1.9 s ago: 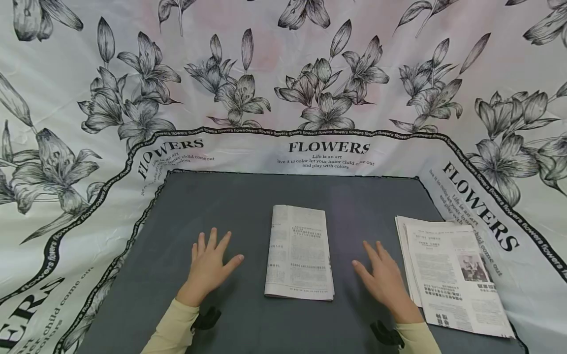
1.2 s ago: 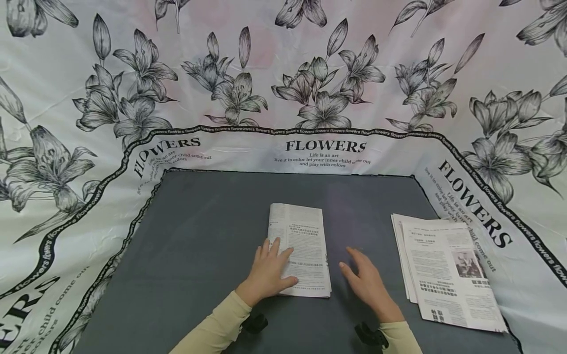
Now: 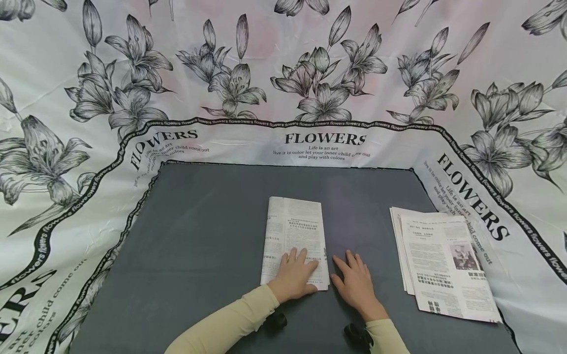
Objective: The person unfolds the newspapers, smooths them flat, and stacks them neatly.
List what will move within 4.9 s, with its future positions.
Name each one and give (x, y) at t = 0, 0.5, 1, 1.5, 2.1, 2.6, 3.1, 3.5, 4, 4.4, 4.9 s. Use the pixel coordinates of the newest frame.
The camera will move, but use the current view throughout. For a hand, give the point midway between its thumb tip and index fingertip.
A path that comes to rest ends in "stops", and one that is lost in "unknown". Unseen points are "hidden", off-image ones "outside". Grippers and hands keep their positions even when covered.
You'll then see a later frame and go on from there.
newspaper with red masthead and orange inner page: (295, 242) (295, 242) (295, 240) (297, 239) (293, 234) (258, 232) (256, 237) stops
left hand: (321, 274) (332, 274) (328, 271) (322, 249) (269, 226) (212, 233) (199, 254) (195, 263) (181, 264) (212, 266) (197, 263)

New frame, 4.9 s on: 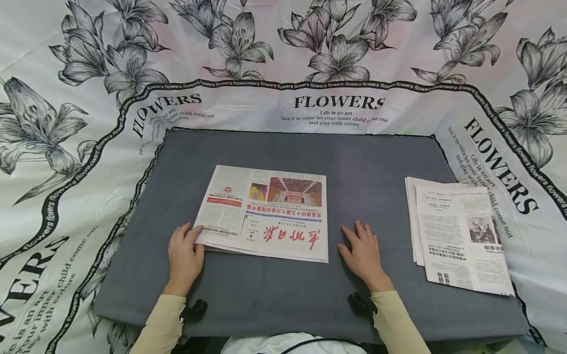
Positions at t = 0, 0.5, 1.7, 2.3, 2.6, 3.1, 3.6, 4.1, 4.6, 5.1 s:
newspaper with red masthead and orange inner page: (264, 211) (264, 211) (266, 213) (275, 199) (277, 196) stops
left hand: (205, 234) (204, 240) (272, 242) (276, 207) (280, 200) (280, 198) (249, 216) (229, 233) stops
right hand: (346, 235) (347, 227) (301, 199) (311, 224) (303, 241) (297, 247) (290, 234) (242, 234) stops

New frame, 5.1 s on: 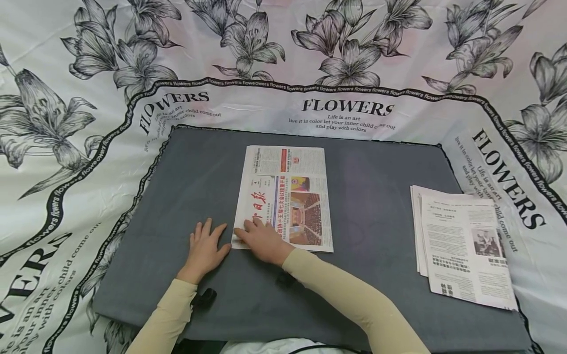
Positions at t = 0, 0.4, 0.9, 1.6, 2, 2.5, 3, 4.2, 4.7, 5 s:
newspaper with red masthead and orange inner page: (283, 196) (284, 196) (286, 195) (315, 195) (328, 194) (330, 196) stops
left hand: (232, 234) (233, 234) (234, 234) (234, 234) (234, 234) (234, 234) (234, 233) (351, 222) stops
right hand: (243, 235) (251, 228) (283, 184) (376, 174) (410, 198) (424, 232) (421, 241) (424, 240) stops

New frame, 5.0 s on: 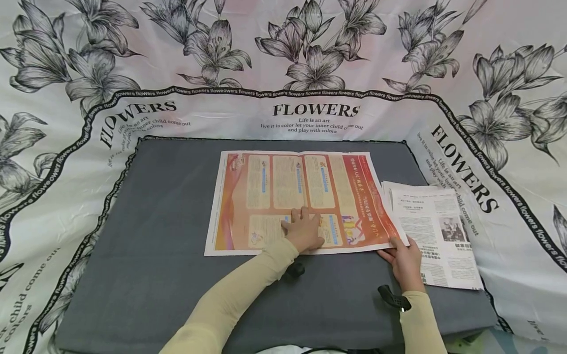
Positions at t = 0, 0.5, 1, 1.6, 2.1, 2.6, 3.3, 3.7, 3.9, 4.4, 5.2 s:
newspaper with red masthead and orange inner page: (304, 201) (296, 202) (293, 212) (294, 214) (294, 216) (295, 217) (290, 219) (289, 219) (289, 219) (285, 221) (283, 220)
left hand: (325, 224) (312, 230) (294, 243) (290, 248) (290, 246) (290, 245) (273, 238) unknown
right hand: (399, 232) (398, 232) (395, 222) (332, 203) (329, 212) (330, 217) (331, 237) (329, 246) (326, 238) (306, 214) (302, 214)

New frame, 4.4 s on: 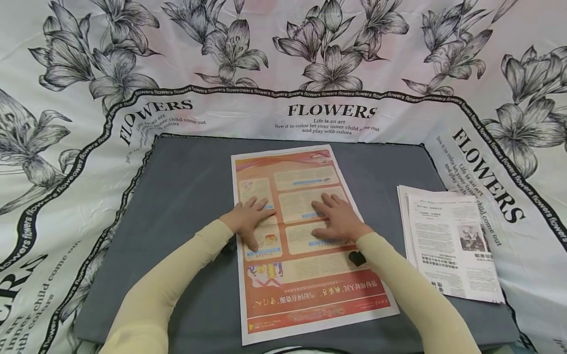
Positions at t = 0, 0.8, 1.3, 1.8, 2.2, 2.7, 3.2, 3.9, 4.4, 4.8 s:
left hand: (273, 229) (284, 217) (285, 203) (285, 203) (285, 203) (293, 206) (364, 280) (355, 278) (261, 247) (229, 245)
right hand: (319, 216) (315, 216) (314, 208) (313, 207) (320, 209) (368, 234) (370, 235) (369, 234) (349, 229) (276, 248)

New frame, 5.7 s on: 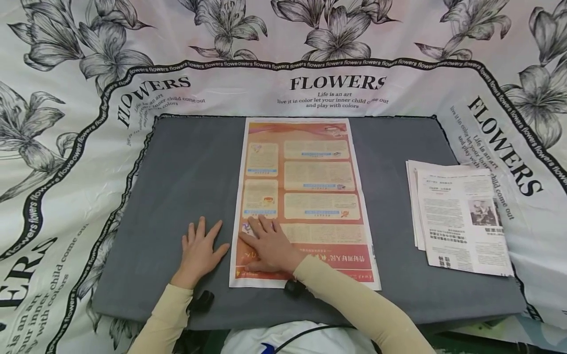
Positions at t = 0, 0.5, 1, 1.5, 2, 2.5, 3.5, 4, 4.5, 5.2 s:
left hand: (228, 232) (229, 232) (228, 233) (228, 232) (226, 235) (226, 234) (236, 254) (291, 234) (376, 275) (376, 272)
right hand: (247, 248) (247, 246) (239, 270) (239, 269) (239, 265) (241, 245) (265, 237) (354, 210) (393, 220) (397, 233)

